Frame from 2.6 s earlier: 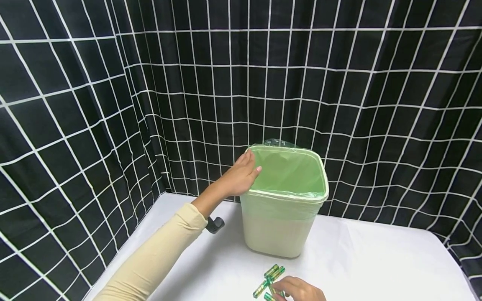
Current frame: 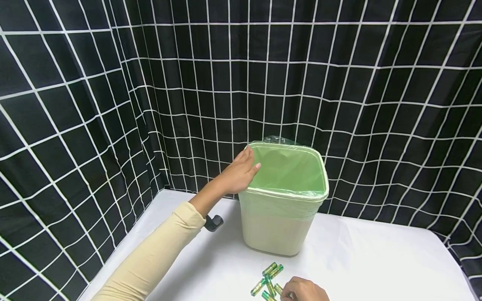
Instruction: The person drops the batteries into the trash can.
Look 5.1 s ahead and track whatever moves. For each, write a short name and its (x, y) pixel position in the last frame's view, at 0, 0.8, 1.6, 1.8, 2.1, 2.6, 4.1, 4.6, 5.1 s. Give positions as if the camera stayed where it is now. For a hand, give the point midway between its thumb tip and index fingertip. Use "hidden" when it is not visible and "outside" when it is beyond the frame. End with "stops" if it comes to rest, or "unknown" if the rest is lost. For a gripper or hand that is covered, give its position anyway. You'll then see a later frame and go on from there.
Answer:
green and gold battery: (280, 290) (286, 293) (290, 282) (291, 276) (290, 270) (290, 255) (288, 194) (289, 175) (289, 165)
right hand: (288, 287) (293, 283) (297, 273) (298, 268) (297, 261) (297, 248) (298, 192) (299, 176) (298, 166)

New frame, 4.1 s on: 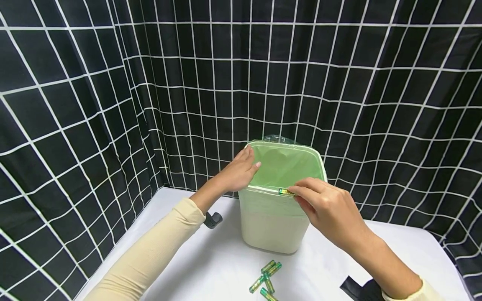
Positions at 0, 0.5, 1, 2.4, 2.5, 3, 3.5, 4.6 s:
green and gold battery: (288, 192) (290, 174) (289, 164) (285, 160) (285, 160) hidden hidden hidden
right hand: (298, 190) (299, 174) (298, 165) (292, 160) (292, 160) (293, 164) (293, 173) (287, 211)

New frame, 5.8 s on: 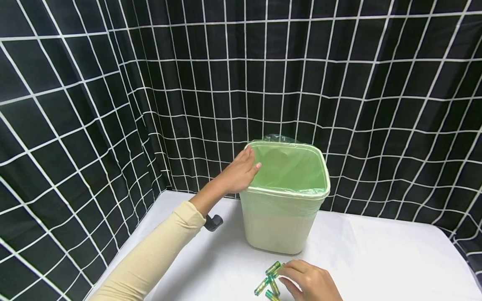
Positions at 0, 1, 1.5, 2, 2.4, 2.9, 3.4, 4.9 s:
green and gold battery: hidden hidden hidden hidden hidden hidden (279, 279) (282, 218)
right hand: (285, 264) (277, 300) unknown

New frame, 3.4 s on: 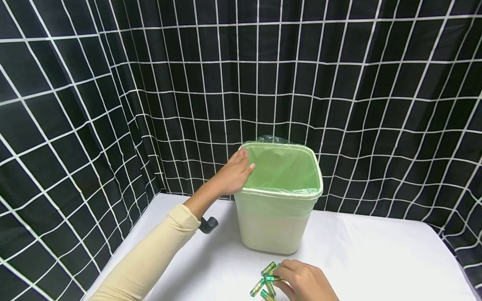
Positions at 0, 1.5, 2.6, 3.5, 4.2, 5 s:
green and gold battery: (274, 278) (276, 219) (276, 182) (277, 167) hidden hidden
right hand: (281, 268) (283, 213) (283, 181) (283, 167) (282, 166) (281, 177)

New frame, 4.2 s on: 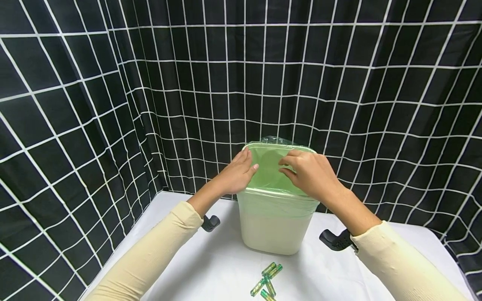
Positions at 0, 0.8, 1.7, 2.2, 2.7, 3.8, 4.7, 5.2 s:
right hand: (286, 167) (286, 178) (278, 225) (275, 245) (275, 264) (275, 278) (275, 288) (275, 292)

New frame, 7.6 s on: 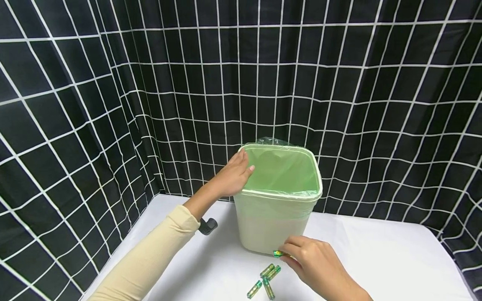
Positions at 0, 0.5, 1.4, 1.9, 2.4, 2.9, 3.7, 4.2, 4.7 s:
green and gold battery: (281, 253) (283, 241) (280, 210) (278, 193) (277, 178) (278, 171) (277, 167) hidden hidden
right hand: (286, 246) (289, 233) (289, 205) (286, 190) (284, 178) (282, 172) (281, 168) (283, 167) (284, 171)

